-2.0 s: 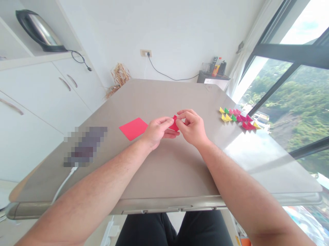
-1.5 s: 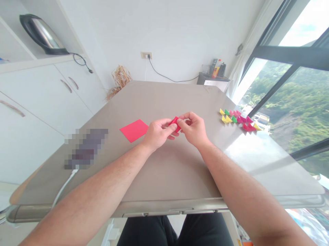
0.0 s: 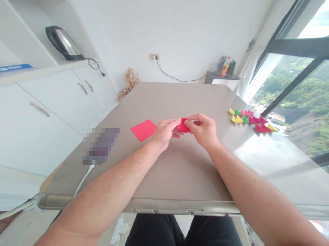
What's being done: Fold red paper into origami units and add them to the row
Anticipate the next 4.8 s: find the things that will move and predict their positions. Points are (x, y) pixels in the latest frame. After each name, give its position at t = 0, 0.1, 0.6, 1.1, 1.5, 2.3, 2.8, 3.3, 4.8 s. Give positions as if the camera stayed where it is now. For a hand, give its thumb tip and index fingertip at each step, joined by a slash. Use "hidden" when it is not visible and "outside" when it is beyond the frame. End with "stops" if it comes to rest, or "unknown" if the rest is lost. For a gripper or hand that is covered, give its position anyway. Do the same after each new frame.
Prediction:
folded red origami paper: (183, 126) (183, 126) (182, 126) (181, 127) (183, 128) (184, 132) (179, 127) (180, 126) (185, 137)
left hand: (182, 118)/(185, 127) (182, 119)/(185, 126) (182, 120)/(185, 126) (182, 120)/(184, 127) (183, 121)/(185, 129) (184, 126)/(184, 128) (177, 121)/(177, 124) (178, 121)/(177, 124) (183, 134)/(181, 136)
right hand: (186, 122)/(185, 122) (186, 122)/(186, 122) (187, 123)/(184, 123) (187, 124)/(183, 124) (188, 124)/(187, 126) (186, 127)/(187, 128) (183, 129)/(183, 125) (182, 128)/(183, 126) (188, 133)/(190, 137)

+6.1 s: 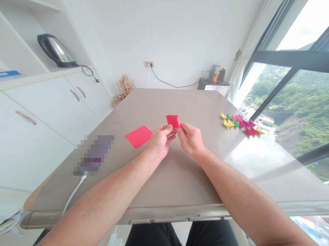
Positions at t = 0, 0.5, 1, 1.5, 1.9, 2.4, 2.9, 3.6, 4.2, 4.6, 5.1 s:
folded red origami paper: (173, 122) (175, 121) (174, 121) (177, 122) (176, 122) (172, 120) (175, 121) (178, 123) (175, 122) (177, 122) (175, 132)
right hand: (178, 128)/(180, 136) (175, 128)/(177, 130) (176, 127)/(176, 129) (178, 123)/(177, 125) (180, 122)/(178, 125) (179, 124)/(178, 127) (180, 123)/(180, 127) (176, 127)/(178, 129) (176, 126)/(178, 127) (179, 126)/(179, 128) (183, 130)/(178, 121)

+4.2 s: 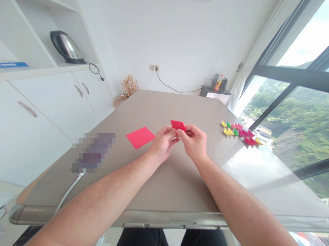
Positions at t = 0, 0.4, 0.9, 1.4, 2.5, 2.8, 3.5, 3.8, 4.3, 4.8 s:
folded red origami paper: (178, 126) (179, 127) (176, 136) (177, 134) (178, 133) (179, 136) (179, 141) (179, 140) (177, 141) (178, 144)
left hand: (178, 129)/(175, 132) (179, 130)/(178, 131) (176, 130)/(175, 129) (176, 129)/(175, 125) (181, 135)/(182, 134) (182, 137)/(184, 137) (183, 138)/(181, 140) (185, 137)/(181, 138) (181, 139)/(177, 141) (182, 144)/(176, 147)
right hand: (178, 131)/(180, 131) (181, 131)/(180, 133) (185, 135)/(181, 126) (181, 132)/(183, 137) (182, 132)/(183, 137) (180, 134)/(183, 138) (181, 135)/(186, 140) (180, 135)/(184, 139) (180, 138)/(183, 141) (178, 140)/(181, 144)

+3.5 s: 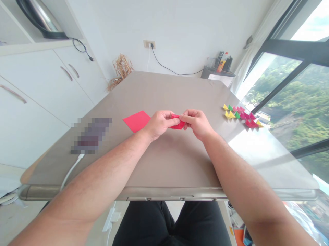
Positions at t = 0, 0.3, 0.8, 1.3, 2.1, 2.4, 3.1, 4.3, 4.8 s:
folded red origami paper: (178, 123) (177, 122) (176, 124) (177, 127) (174, 116) (174, 117) stops
left hand: (182, 120)/(180, 122) (183, 119)/(179, 121) (179, 122)/(175, 124) (180, 127)/(174, 129) (177, 111)/(174, 114) (177, 112)/(175, 114) (178, 113)/(175, 114) (178, 116)/(177, 118) (181, 115)/(176, 114)
right hand: (179, 117)/(184, 122) (178, 117)/(183, 121) (179, 120)/(182, 123) (177, 122)/(180, 126) (176, 113)/(176, 118) (176, 114)/(176, 120) (176, 115)/(177, 122) (181, 117)/(179, 119) (176, 116)/(180, 118)

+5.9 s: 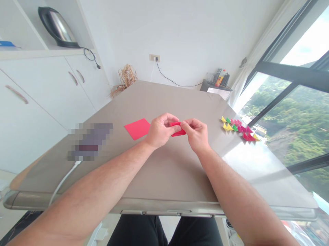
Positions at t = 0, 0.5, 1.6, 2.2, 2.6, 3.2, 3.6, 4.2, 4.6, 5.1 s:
folded red origami paper: (178, 129) (177, 129) (178, 134) (177, 127) (178, 126) (179, 125) (181, 124) (180, 124) (179, 122) (179, 121)
left hand: (183, 127)/(178, 123) (183, 128)/(177, 123) (180, 133)/(178, 124) (177, 124)/(177, 118) (178, 125)/(175, 121) (177, 125)/(179, 119) (179, 127)/(181, 121) (176, 125)/(179, 120) (173, 122)/(176, 118) (173, 122)/(174, 120)

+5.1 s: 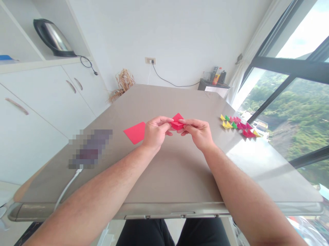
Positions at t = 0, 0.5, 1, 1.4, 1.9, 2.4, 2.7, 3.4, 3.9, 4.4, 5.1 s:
folded red origami paper: (177, 122) (178, 123) (179, 123) (179, 123) (179, 125) (177, 122) (174, 121) (177, 121) (179, 119) (178, 127) (178, 131)
left hand: (172, 124)/(172, 122) (173, 124)/(170, 123) (177, 124)/(171, 120) (177, 124)/(171, 119) (177, 125)/(175, 120) (176, 122)/(171, 115) (179, 125)/(174, 122) (181, 125)/(177, 122) (179, 128)/(181, 124) (176, 127)/(175, 126) (175, 125)/(174, 126)
right hand: (184, 126)/(180, 123) (186, 130)/(182, 128) (179, 126)/(180, 127) (179, 125)/(180, 130) (179, 127)/(181, 131) (179, 125)/(180, 128) (178, 125)/(178, 127) (181, 124)/(182, 128) (174, 125)/(176, 122) (180, 127)/(178, 128) (184, 132)/(178, 129)

